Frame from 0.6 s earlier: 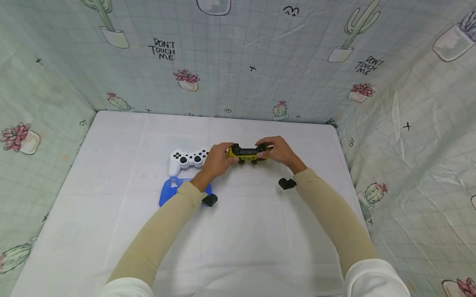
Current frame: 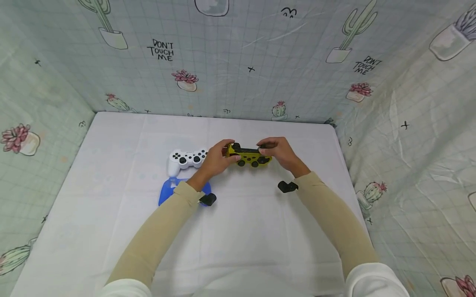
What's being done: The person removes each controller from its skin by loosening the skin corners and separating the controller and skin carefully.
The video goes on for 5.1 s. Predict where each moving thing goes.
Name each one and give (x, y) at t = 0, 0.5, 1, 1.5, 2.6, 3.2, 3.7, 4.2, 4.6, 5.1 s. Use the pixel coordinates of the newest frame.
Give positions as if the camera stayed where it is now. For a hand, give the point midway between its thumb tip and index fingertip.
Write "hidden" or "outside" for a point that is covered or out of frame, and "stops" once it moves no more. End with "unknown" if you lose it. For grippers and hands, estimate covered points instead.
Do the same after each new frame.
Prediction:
left hand: (235, 149) (238, 150) (237, 151) (236, 152) (234, 149) (236, 152) (232, 153) (231, 155) (229, 154) (224, 159)
right hand: (257, 148) (258, 149) (256, 150) (258, 151) (258, 160) (259, 159) (259, 159) (254, 152) (252, 156) (252, 157)

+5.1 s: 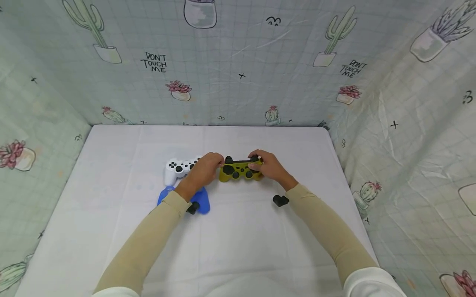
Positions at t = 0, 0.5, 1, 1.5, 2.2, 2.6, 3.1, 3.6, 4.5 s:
left hand: (219, 165) (218, 174) (224, 162) (227, 166) stops
right hand: (247, 161) (247, 161) (253, 160) (254, 160) (256, 161) (259, 163) (259, 166) (261, 169) (260, 174)

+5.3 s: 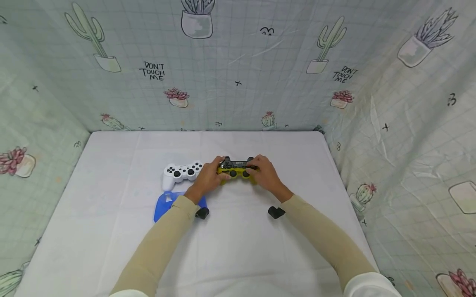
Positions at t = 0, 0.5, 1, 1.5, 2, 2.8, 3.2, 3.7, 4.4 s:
yellow silicone controller skin: (239, 173) (237, 172) (237, 172) (236, 172) (236, 172) (230, 174) (229, 176) (232, 174) (240, 172)
right hand: (246, 169) (243, 169) (243, 172) (243, 178) (239, 170) (231, 168) (230, 175) (232, 172) (253, 172)

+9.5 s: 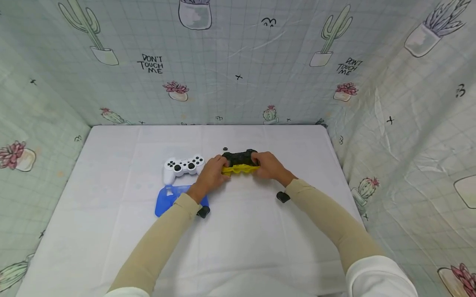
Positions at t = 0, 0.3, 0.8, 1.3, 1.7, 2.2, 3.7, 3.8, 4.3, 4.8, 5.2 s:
yellow silicone controller skin: (240, 169) (239, 169) (239, 170) (239, 170) (239, 171) (238, 173) (241, 175) (241, 175) (244, 177) (244, 182) (245, 177)
left hand: (227, 173) (227, 173) (226, 173) (227, 173) (226, 171) (225, 171) (228, 174) (229, 174) (233, 175) (226, 175) (225, 164)
right hand: (257, 167) (258, 167) (257, 167) (257, 169) (252, 171) (246, 174) (250, 177) (250, 177) (248, 172) (253, 172) (250, 165)

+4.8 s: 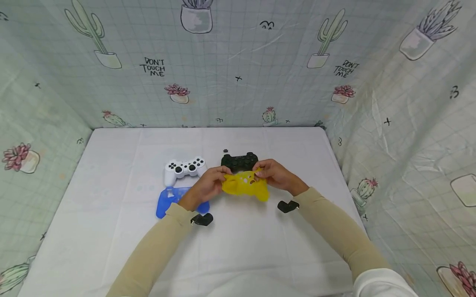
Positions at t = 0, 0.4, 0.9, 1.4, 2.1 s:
yellow silicone controller skin: (245, 184) (246, 179) (247, 180) (244, 183) (241, 197)
left hand: (227, 177) (226, 165) (232, 177) (231, 175) (229, 185)

